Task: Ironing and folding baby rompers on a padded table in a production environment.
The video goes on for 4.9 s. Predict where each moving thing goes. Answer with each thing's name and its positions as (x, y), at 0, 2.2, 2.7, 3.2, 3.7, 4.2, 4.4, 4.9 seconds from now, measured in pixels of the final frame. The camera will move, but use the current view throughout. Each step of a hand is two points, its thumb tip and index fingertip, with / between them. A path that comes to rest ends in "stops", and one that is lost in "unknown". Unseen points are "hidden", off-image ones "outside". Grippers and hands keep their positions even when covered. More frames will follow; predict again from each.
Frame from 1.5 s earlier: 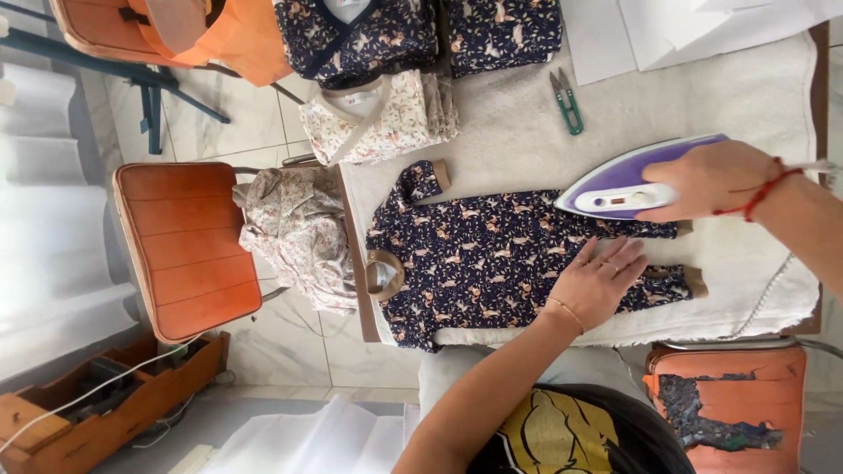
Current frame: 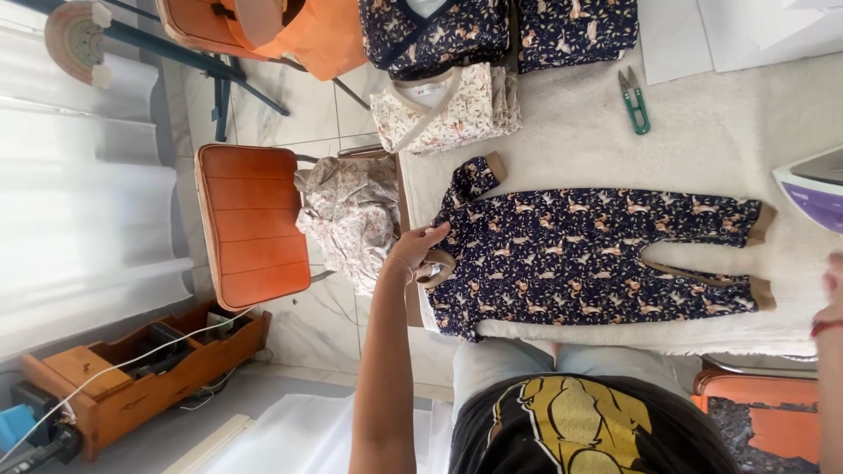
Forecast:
purple and white iron: (814, 188) (758, 279) (586, 241) (550, 237) (532, 279) (763, 395) outside outside
navy animal-print romper with brown cuffs: (573, 257) (557, 260) (535, 258) (543, 260) (574, 243) (567, 252) (581, 260) (592, 247)
left hand: (449, 226)/(442, 232) (461, 212)/(445, 211) (445, 197)/(444, 203) (446, 197)/(446, 198) (448, 195)/(447, 196) (446, 206)/(439, 191) (478, 234)/(489, 216) (732, 204)/(685, 184)
right hand: (818, 261)/(820, 266) (722, 302)/(757, 287) (563, 241)/(600, 246) (520, 243)/(549, 232) (501, 291)/(538, 295) (769, 383)/(782, 413) outside outside

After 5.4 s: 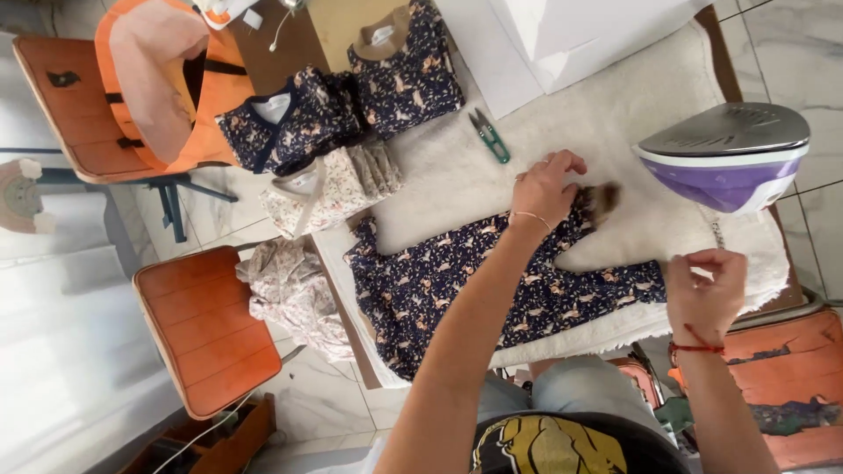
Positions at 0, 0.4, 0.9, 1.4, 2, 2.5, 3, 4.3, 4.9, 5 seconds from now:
navy animal-print romper with brown cuffs: (487, 276) (488, 286) (493, 276) (487, 287) (481, 275) (470, 276) (443, 286) (457, 280) stops
left hand: (566, 188)/(578, 177) (439, 332)/(429, 337) (405, 378)/(386, 378) (402, 393)/(400, 395) (381, 355)/(384, 363) (397, 353)/(372, 337) (379, 352)/(373, 349) (375, 357)/(372, 350) (377, 357)/(383, 358) (380, 364)/(381, 358)
right hand: (682, 257)/(699, 257) (652, 293)/(676, 301) (682, 271)/(695, 256) (650, 303)/(634, 290) (639, 271)/(638, 259) (454, 330)/(455, 307) (415, 324)/(406, 324) (445, 314)/(449, 304) (454, 327)/(466, 331) (458, 329)/(470, 332)

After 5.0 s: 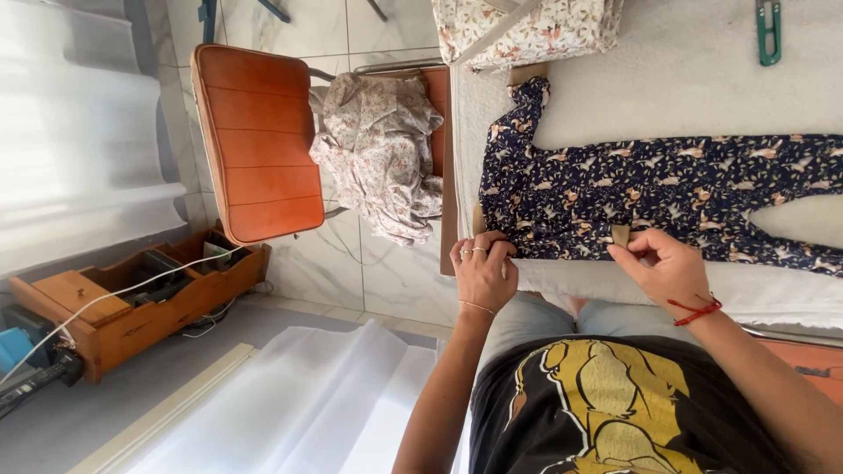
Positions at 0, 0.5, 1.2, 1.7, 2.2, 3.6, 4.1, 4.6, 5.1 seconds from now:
navy animal-print romper with brown cuffs: (639, 198) (642, 197) (648, 196) (646, 195) (642, 194) (647, 217) (644, 222) (643, 223) (658, 219)
left hand: (505, 258)/(511, 253) (549, 221)/(537, 223) (538, 231)/(541, 215) (581, 249)/(593, 227) (516, 146)/(490, 137) (511, 163)/(510, 154) (517, 226)/(516, 216) (517, 223)/(528, 202) (547, 225)/(565, 214)
right hand: (614, 251)/(626, 259) (610, 257)/(610, 256) (636, 245)/(634, 230) (587, 258)/(574, 231) (813, 154)/(818, 134) outside outside outside (589, 243)/(594, 214)

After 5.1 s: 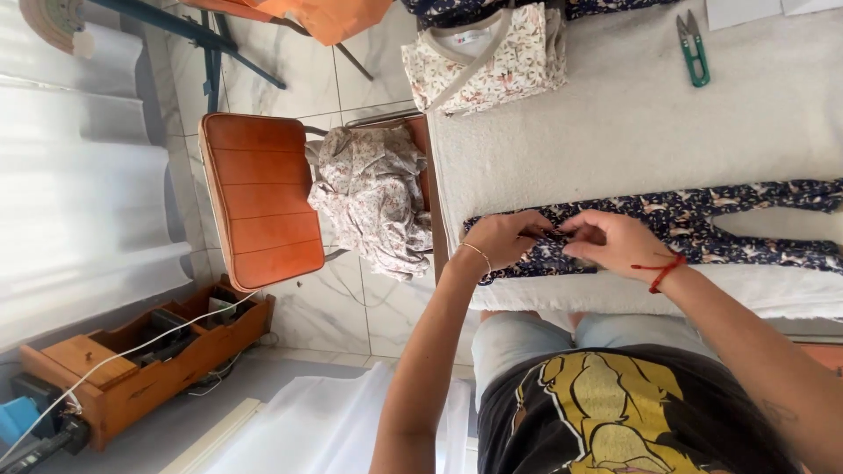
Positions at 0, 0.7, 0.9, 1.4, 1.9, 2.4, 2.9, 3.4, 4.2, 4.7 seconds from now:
navy animal-print romper with brown cuffs: (626, 226) (619, 232) (630, 228) (651, 228) (643, 233) (639, 234) (607, 231) (583, 245) (573, 241) (588, 239)
left hand: (528, 242)/(543, 230) (512, 227)/(503, 223) (525, 224)/(523, 215) (612, 231)/(614, 200) (794, 187)/(805, 182) (805, 188)/(811, 182) (639, 232)/(667, 215) (557, 234)/(535, 223) (499, 246)/(479, 258) (546, 257)/(527, 253)
right hand: (566, 254)/(569, 227) (576, 225)/(578, 218) (570, 220)/(579, 191) (762, 261)/(778, 253) (766, 300)/(785, 317) (842, 258)/outside (713, 257)/(741, 256) (621, 255)/(624, 227) (552, 269)/(544, 234) (570, 266)/(556, 239)

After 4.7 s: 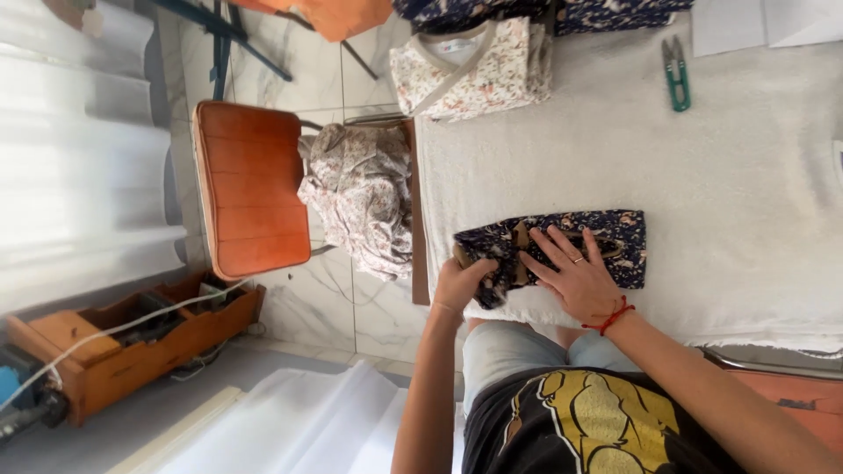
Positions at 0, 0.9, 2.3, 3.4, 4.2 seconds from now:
navy animal-print romper with brown cuffs: (553, 253) (611, 251) hidden hidden hidden
cream floral romper: hidden hidden (319, 222) (315, 207) (314, 204)
left hand: (511, 268)/(496, 263) (606, 245)/(593, 216) (382, 271)/(381, 262) (359, 242)/(352, 239) (346, 222)/(342, 219)
right hand: (534, 278)/(521, 251) (634, 285)/(639, 297) (540, 181)/(537, 161) (346, 270)/(348, 267) (338, 278)/(341, 277)

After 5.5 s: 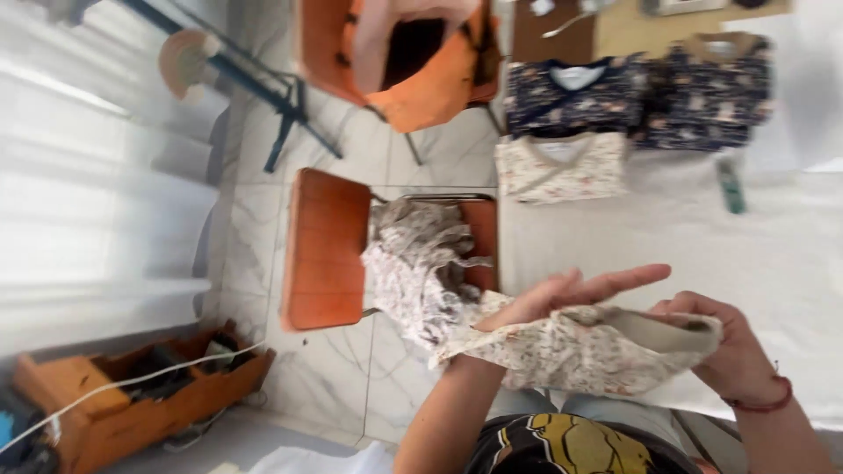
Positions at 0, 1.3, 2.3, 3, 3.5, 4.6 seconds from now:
purple and white iron: hidden outside outside (777, 364) (760, 368) (628, 317)
cream floral romper: (586, 349) (822, 235) (686, 305) (657, 306) (670, 304) (645, 277)
left hand: (598, 286)/(654, 263) (738, 159)/(750, 144) (549, 343)/(555, 346) (517, 363)/(529, 373) (612, 257)/(598, 242) (500, 316)/(498, 307)
right hand: (674, 341)/(650, 312) outside outside (777, 398)/(816, 398) (744, 395)/(777, 389) (619, 348)/(640, 338)

